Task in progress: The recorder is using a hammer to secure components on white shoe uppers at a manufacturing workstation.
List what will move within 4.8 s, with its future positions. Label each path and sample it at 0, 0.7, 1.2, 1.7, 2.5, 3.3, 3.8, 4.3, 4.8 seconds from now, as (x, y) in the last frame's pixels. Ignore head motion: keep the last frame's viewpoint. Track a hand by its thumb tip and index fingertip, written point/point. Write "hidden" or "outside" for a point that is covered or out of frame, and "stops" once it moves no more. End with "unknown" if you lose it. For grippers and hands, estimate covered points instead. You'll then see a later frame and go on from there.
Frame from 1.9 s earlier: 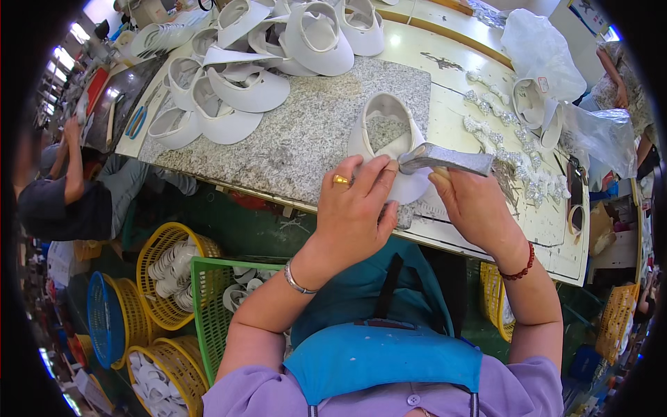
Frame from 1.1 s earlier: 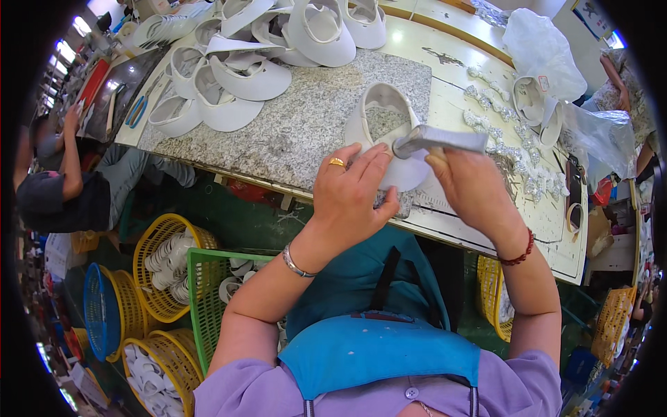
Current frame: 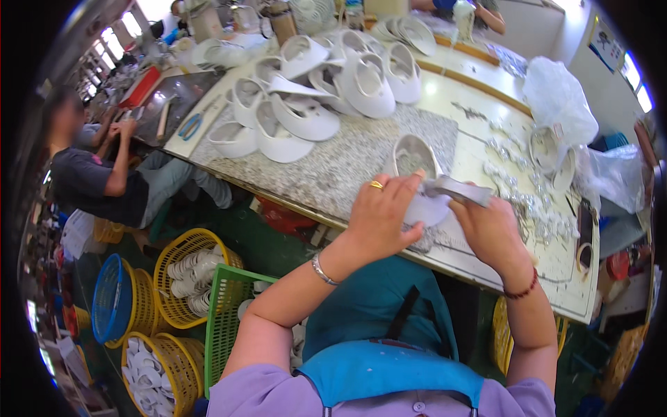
hammer with wooden handle: (463, 194) (558, 282) (561, 273) (560, 267) (566, 259) (560, 262) stops
white shoe upper: (419, 180) (357, 48) (364, 57) (361, 43) (363, 54) stops
white shoe upper: (564, 170) (564, 170) (564, 170) (564, 170) (564, 170) (563, 157) (502, 184) (406, 159) (404, 164)
left hand: (414, 220)/(417, 173) (362, 73)/(353, 47) (358, 78)/(356, 53) (350, 34)/(341, 16) (429, 163)/(443, 135) (434, 167)/(436, 149) (465, 200)/(502, 175) (387, 155)/(389, 133) (476, 223)/(489, 203)
right hand: (457, 206)/(453, 194) (550, 286)/(557, 278) (546, 277)/(555, 270) (544, 271)/(552, 264) (558, 259)/(565, 250) (567, 166)/(570, 170) (516, 195)/(510, 190) (509, 222)/(515, 209) (512, 220)/(512, 218)

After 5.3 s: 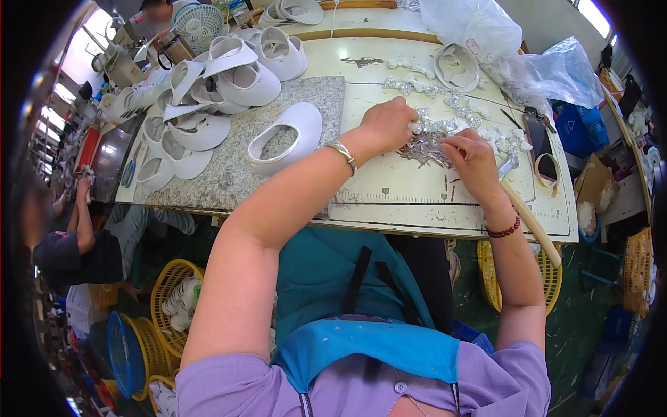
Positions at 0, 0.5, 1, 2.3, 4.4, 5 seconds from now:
white shoe upper: (286, 138) (286, 138) (286, 138) (286, 138) (299, 125) (339, 159)
sparkly white bow: (420, 124) (410, 116) (396, 143) (384, 158) (403, 177) (374, 170)
left hand: (403, 131)/(411, 122) (412, 128)/(410, 115) (386, 145)/(397, 142) (376, 160)/(390, 166) (328, 140)/(316, 117) (318, 127)/(331, 149)
right hand: (445, 147)/(444, 140) (454, 141)/(452, 138) (421, 152)/(418, 147) (411, 156)/(399, 163) (407, 184)/(408, 183) (384, 175)/(385, 168)

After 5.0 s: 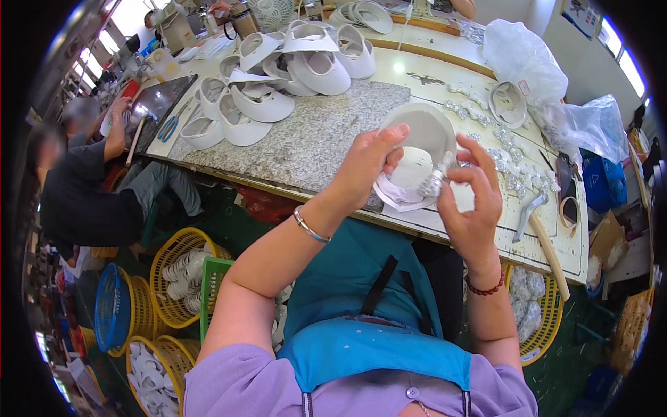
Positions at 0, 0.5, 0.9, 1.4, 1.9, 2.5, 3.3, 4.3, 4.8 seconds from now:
white shoe upper: (415, 156) (415, 178) (420, 179) (445, 189) (449, 181) (442, 180) (432, 187) stops
sparkly white bow: (437, 175) (421, 180) (431, 185) (442, 191) (452, 197) (448, 190) (432, 196) (448, 203) (442, 197)
left hand: (397, 124)/(402, 147) (410, 145)/(420, 169) (412, 166)/(419, 164) (423, 198)/(449, 168) (434, 211)/(432, 195) (434, 199)/(430, 185) (423, 191)/(422, 182) (418, 188)/(412, 150) (416, 197)/(419, 189)
right hand: (444, 182)/(447, 175) (431, 186)/(434, 176) (423, 224)/(427, 216) (447, 197)/(449, 197) (453, 185)/(453, 191) (460, 194)/(456, 179) (445, 196)/(445, 182) (439, 205)/(447, 195) (436, 196)/(442, 191)

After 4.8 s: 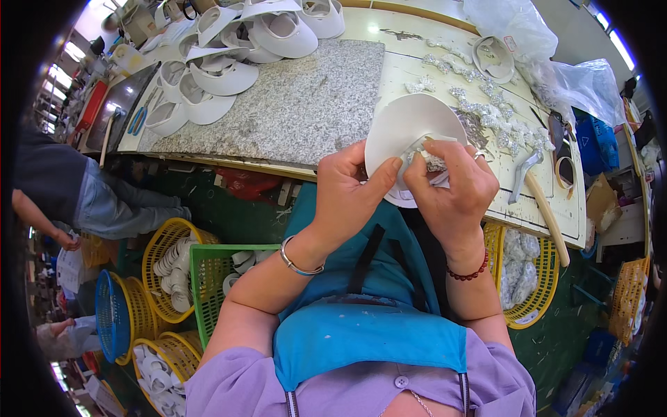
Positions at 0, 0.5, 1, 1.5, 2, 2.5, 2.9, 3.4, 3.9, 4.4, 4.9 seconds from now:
white shoe upper: (415, 146) (418, 151) (439, 155) (450, 153) (462, 155) (445, 145) (460, 156) (424, 155) (422, 161) (417, 164) (416, 158)
sparkly white bow: (427, 158) (430, 163) hidden hidden hidden (452, 159) (437, 163) (415, 169) (412, 171) (409, 175) (409, 169)
left hand: (397, 160)/(400, 151) (401, 173)/(401, 156) (413, 188)/(426, 149) (415, 198)/(431, 151) (425, 203)/(436, 153) (415, 176)/(421, 148) (425, 186)/(432, 157) (403, 168)/(413, 153) (401, 165)/(407, 158) (396, 172)/(402, 165) (397, 169)/(402, 160)
right hand: (420, 157)/(427, 152) (420, 158)/(429, 152) (431, 158)/(441, 146) (448, 158)/(461, 135) (454, 159)/(463, 140) (448, 164)/(448, 144) (457, 177)/(458, 156) (426, 175)/(423, 157) (416, 184)/(419, 169) (412, 187)/(418, 175) (414, 178)/(419, 167)

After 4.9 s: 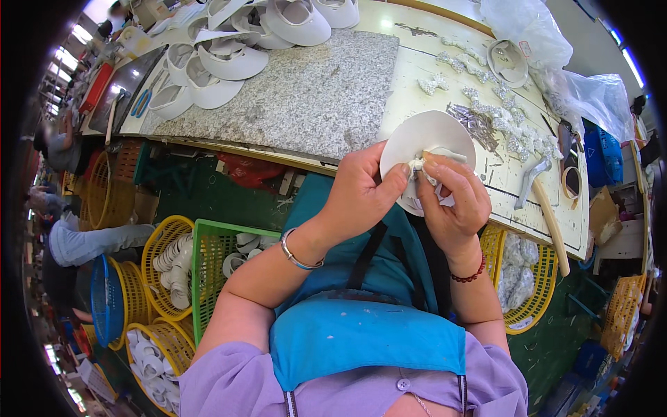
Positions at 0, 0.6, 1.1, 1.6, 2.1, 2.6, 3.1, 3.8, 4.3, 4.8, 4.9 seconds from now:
white shoe upper: (427, 156) (432, 157) (449, 164) (446, 153) (452, 164) (449, 173) (453, 174) (459, 179) (465, 182) (461, 183) (459, 181)
sparkly white bow: (419, 167) (429, 164) (450, 169) (453, 156) (462, 163) hidden hidden (467, 172) (467, 176) hidden hidden
left hand: (407, 166)/(413, 157) (417, 168)/(424, 158) (432, 168)/(435, 147) (433, 156)/(435, 139) (435, 167)/(444, 147) (429, 175)/(446, 155) (431, 176)/(447, 159) (445, 180)/(448, 158) (443, 188)/(451, 167) (441, 180)/(447, 161) (439, 177)/(444, 161)
right hand: (423, 177)/(430, 165) (432, 169)/(438, 156) (454, 172)/(457, 163) (455, 160)/(459, 153) (461, 160)/(474, 137) (455, 176)/(468, 160) (457, 173)/(471, 165) (463, 178)/(475, 159) (464, 180)/(472, 162) (463, 173)/(468, 157) (461, 171)/(464, 156)

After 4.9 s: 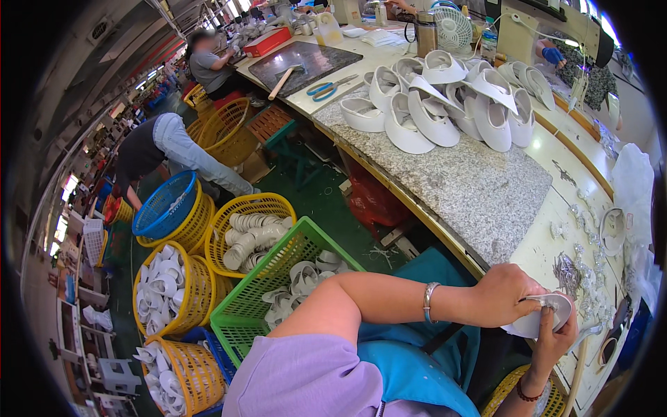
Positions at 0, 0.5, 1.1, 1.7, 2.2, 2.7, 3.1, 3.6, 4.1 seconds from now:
hammer with wooden handle: (585, 342) (585, 342) (585, 342) (585, 342) (585, 342) (585, 342) (584, 352) (557, 276) (551, 245)
white shoe upper: (542, 315) (540, 229) (504, 221) stops
left hand: (535, 306)/(542, 296) (522, 246)/(541, 232) (479, 245)/(497, 223) (481, 243)/(497, 224) (481, 243)/(497, 222) (478, 242)/(492, 223) (482, 243)/(494, 224) (484, 243)/(497, 225) (487, 246)/(499, 225)
right hand: (546, 309)/(553, 299) (549, 260)/(553, 240) (511, 259)/(511, 235) (505, 255)/(507, 230) (500, 256)/(504, 227) (577, 328)/(590, 305) (578, 359)/(590, 345) (547, 283)/(552, 267) (530, 254)/(531, 247)

